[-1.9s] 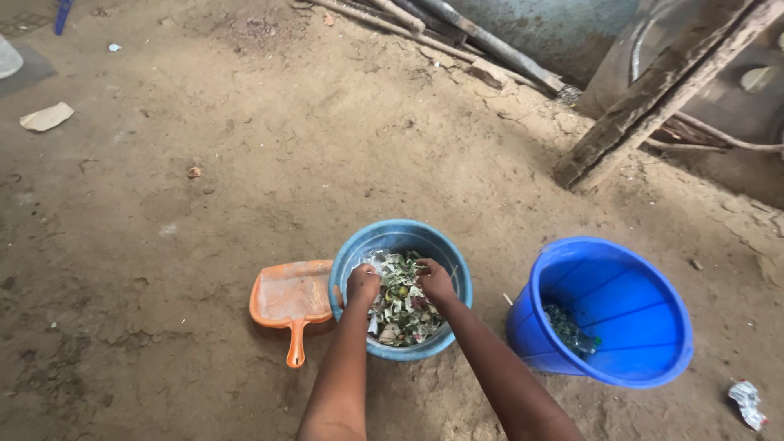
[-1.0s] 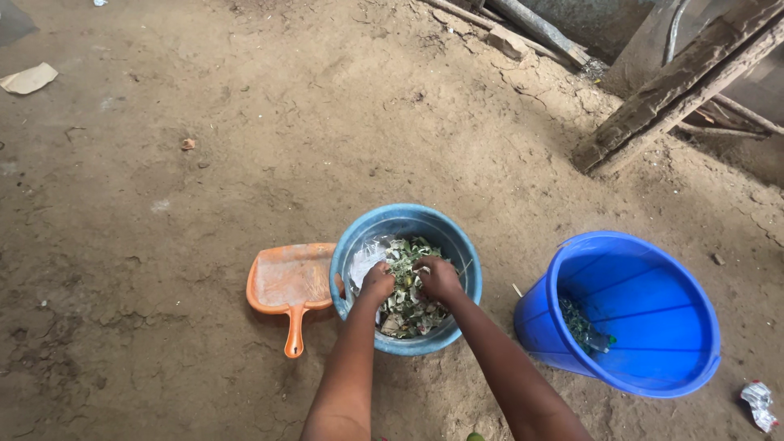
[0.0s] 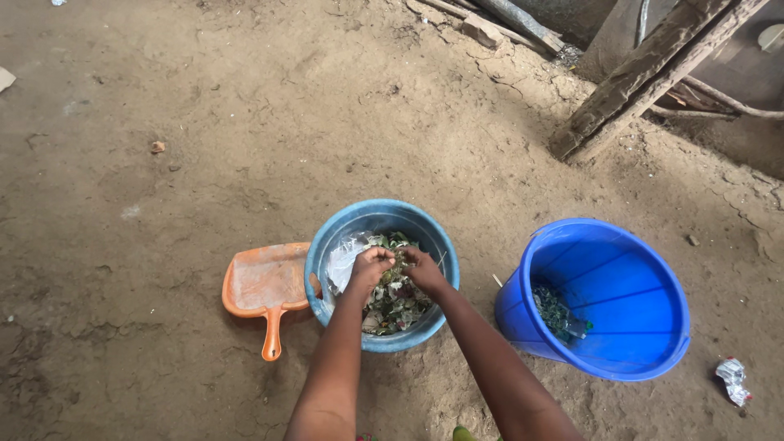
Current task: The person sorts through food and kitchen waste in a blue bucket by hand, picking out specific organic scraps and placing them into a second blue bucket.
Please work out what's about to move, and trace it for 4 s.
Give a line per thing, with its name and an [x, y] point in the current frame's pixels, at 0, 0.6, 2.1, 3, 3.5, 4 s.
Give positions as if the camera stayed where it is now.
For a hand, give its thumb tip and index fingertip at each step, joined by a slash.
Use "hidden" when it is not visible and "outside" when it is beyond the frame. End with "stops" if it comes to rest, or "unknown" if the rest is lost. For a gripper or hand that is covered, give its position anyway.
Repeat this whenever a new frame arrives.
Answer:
handful of green leafy scraps: [397, 261] [381, 245] [407, 253] [443, 249] [456, 259] [423, 266]
left hand: [393, 260]/[392, 257] [388, 247]/[389, 238] [398, 243]/[404, 235] [432, 251]/[435, 241] [453, 259]/[454, 248] [409, 256]/[411, 252]
right hand: [402, 271]/[397, 250] [420, 272]/[419, 269] [424, 261]/[415, 241] [458, 252]/[453, 245] [473, 262]/[465, 252] [445, 269]/[442, 266]

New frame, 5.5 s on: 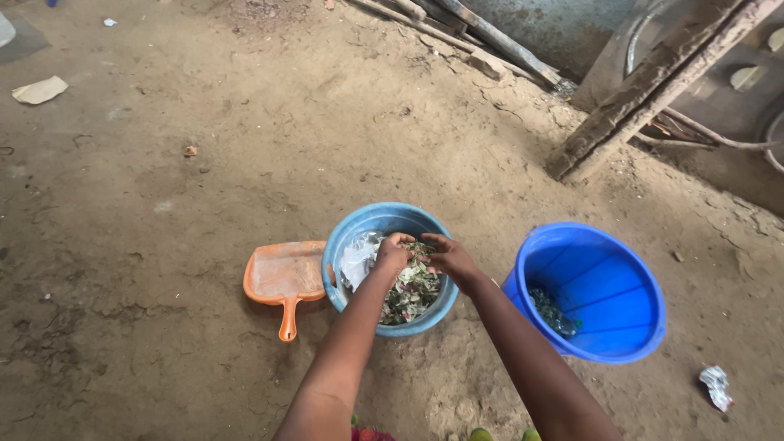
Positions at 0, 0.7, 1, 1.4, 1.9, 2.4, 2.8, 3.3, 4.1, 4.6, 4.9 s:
handful of green leafy scraps: [418, 251] [464, 246] [502, 250] [546, 264] [555, 290] hidden hidden hidden hidden hidden hidden
left hand: [413, 252]/[415, 240] [466, 253]/[464, 240] [492, 252]/[491, 245] [541, 266]/[545, 261] [563, 268]/[554, 281] [565, 263]/[557, 275] [493, 231]/[487, 245] [404, 231]/[403, 235] [412, 258]/[413, 271] [414, 254]/[416, 264] [426, 258]/[424, 256]
right hand: [429, 260]/[424, 237] [481, 247]/[478, 241] [516, 252]/[513, 246] [556, 263]/[552, 257] [555, 284]/[547, 280] [564, 281]/[554, 272] [551, 251]/[545, 236] [449, 252]/[442, 242] [427, 286]/[424, 272] [429, 264]/[427, 255] [427, 259]/[429, 251]

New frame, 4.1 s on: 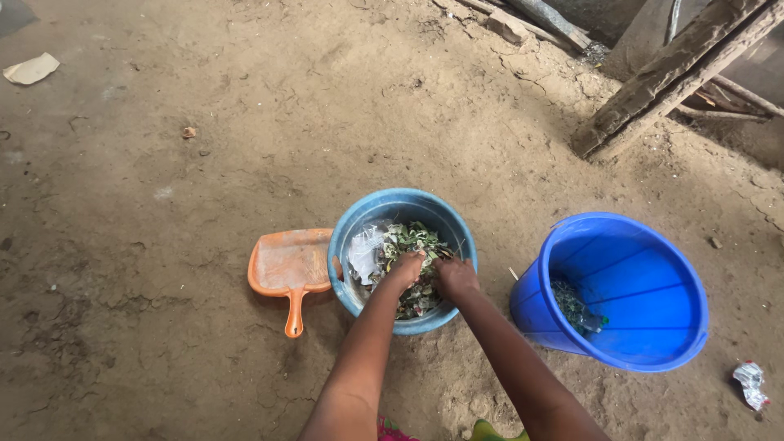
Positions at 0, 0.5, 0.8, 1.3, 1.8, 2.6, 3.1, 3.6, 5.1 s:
small clump of vegetable scraps: hidden [432, 253] [437, 252] [442, 252] [456, 248] [519, 252] [558, 267] hidden hidden
left hand: [423, 251]/[424, 264] [425, 247]/[427, 257] [438, 252]/[436, 249] [439, 247]/[440, 245] [450, 243]/[450, 240] [509, 247]/[511, 247] [547, 244]/[551, 256] [571, 250]/[564, 262] [406, 212]/[415, 220]
right hand: [439, 283]/[436, 267] [440, 258]/[439, 248] [439, 255]/[441, 245] [451, 261]/[445, 240] [465, 260]/[453, 238] [531, 248]/[524, 239] [574, 264]/[568, 255] [570, 275]/[564, 270] [476, 240]/[469, 234]

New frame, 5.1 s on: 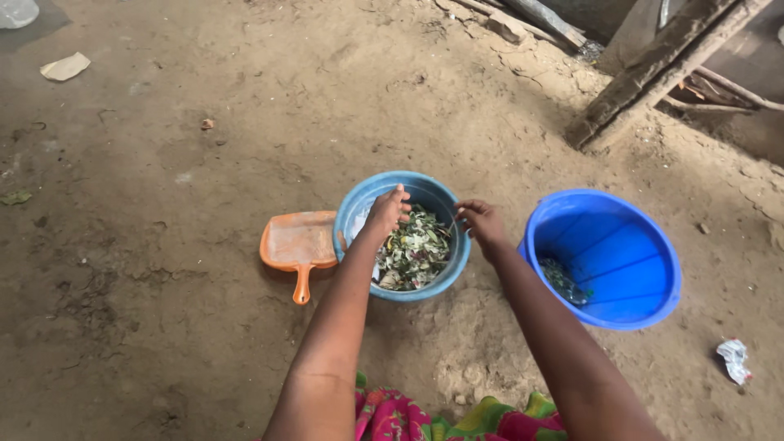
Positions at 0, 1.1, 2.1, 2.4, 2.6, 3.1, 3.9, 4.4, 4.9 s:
handful of pale peels and leaves: hidden hidden [413, 240] [417, 235] [422, 226] [435, 224] [488, 218] [541, 234] [557, 254]
left hand: [400, 186]/[408, 196] [399, 221]/[399, 228] [405, 240]/[407, 236] [411, 233]/[414, 226] [414, 222]/[417, 216] [428, 219]/[432, 212] [484, 216]/[482, 210] [532, 228]/[534, 220] [556, 225]/[552, 238]
right hand: [463, 213]/[456, 207] [427, 245]/[423, 234] [423, 249]/[418, 236] [427, 244]/[419, 231] [421, 245]/[414, 232] [436, 234]/[432, 219] [491, 219]/[487, 215] [554, 228]/[546, 224] [573, 244]/[566, 244]

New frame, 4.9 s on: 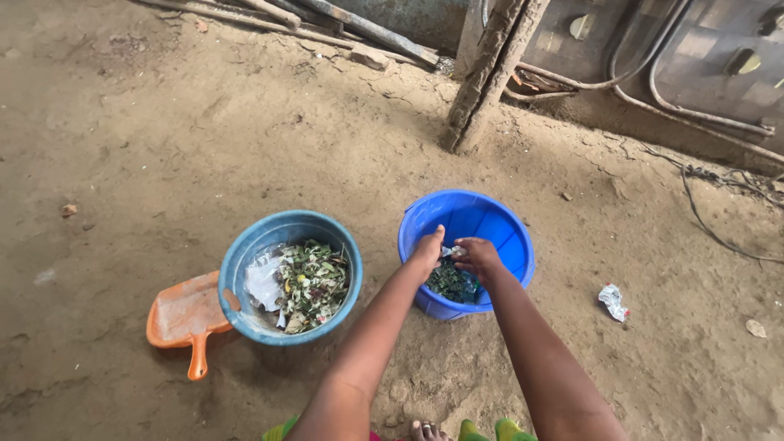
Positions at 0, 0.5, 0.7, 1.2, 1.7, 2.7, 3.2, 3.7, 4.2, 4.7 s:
handful of pale peels and leaves: [450, 252] [447, 271] stops
small bunch of whitish peel scraps: hidden hidden hidden hidden hidden hidden hidden [321, 276] [317, 271] [317, 256]
left hand: [441, 226]/[444, 239] [453, 226]/[454, 238] [448, 226]/[450, 236] [389, 211]/[401, 219] [278, 253]/[284, 261] [305, 275]/[308, 277] [306, 273]/[303, 272] [316, 275]/[321, 278] [315, 272]/[314, 271] [320, 257]/[319, 255]
right hand: [459, 240]/[455, 241] [461, 241]/[458, 239] [459, 238]/[453, 237] [414, 225]/[407, 220] [334, 258]/[331, 252] [323, 286]/[319, 281] [331, 271]/[318, 263] [328, 277]/[324, 269] [331, 274]/[317, 264] [324, 260]/[318, 254]

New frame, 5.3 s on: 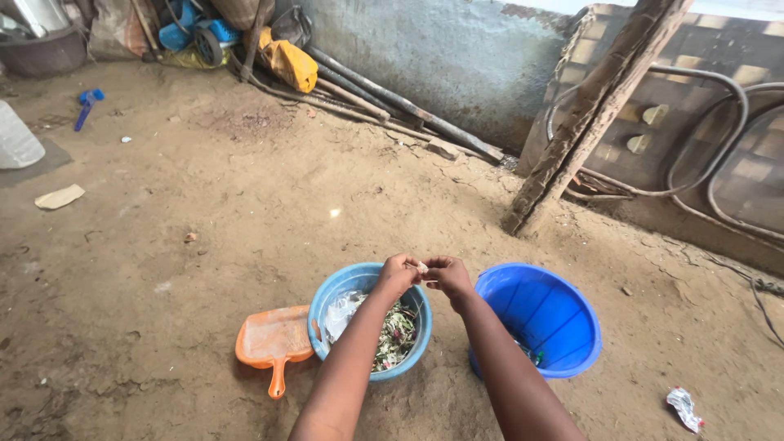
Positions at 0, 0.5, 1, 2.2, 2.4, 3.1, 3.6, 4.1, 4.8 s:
small bunch of whitish peel scraps: [421, 268] [426, 280] [411, 280] [414, 279] [416, 280] [458, 291] [506, 300] [509, 322] hidden
left hand: [421, 269]/[420, 266] [424, 283]/[422, 278] [410, 282]/[408, 279] [414, 278]/[410, 276] [415, 280]/[411, 279] [455, 292]/[455, 289] [500, 284]/[508, 299] [509, 293]/[516, 311] [505, 280]/[509, 288]
right hand: [426, 273]/[423, 268] [436, 284]/[431, 277] [419, 286]/[414, 279] [417, 284]/[414, 279] [421, 284]/[418, 279] [464, 290]/[461, 286] [510, 299]/[507, 296] [512, 312]/[504, 309] [507, 311]/[500, 303]

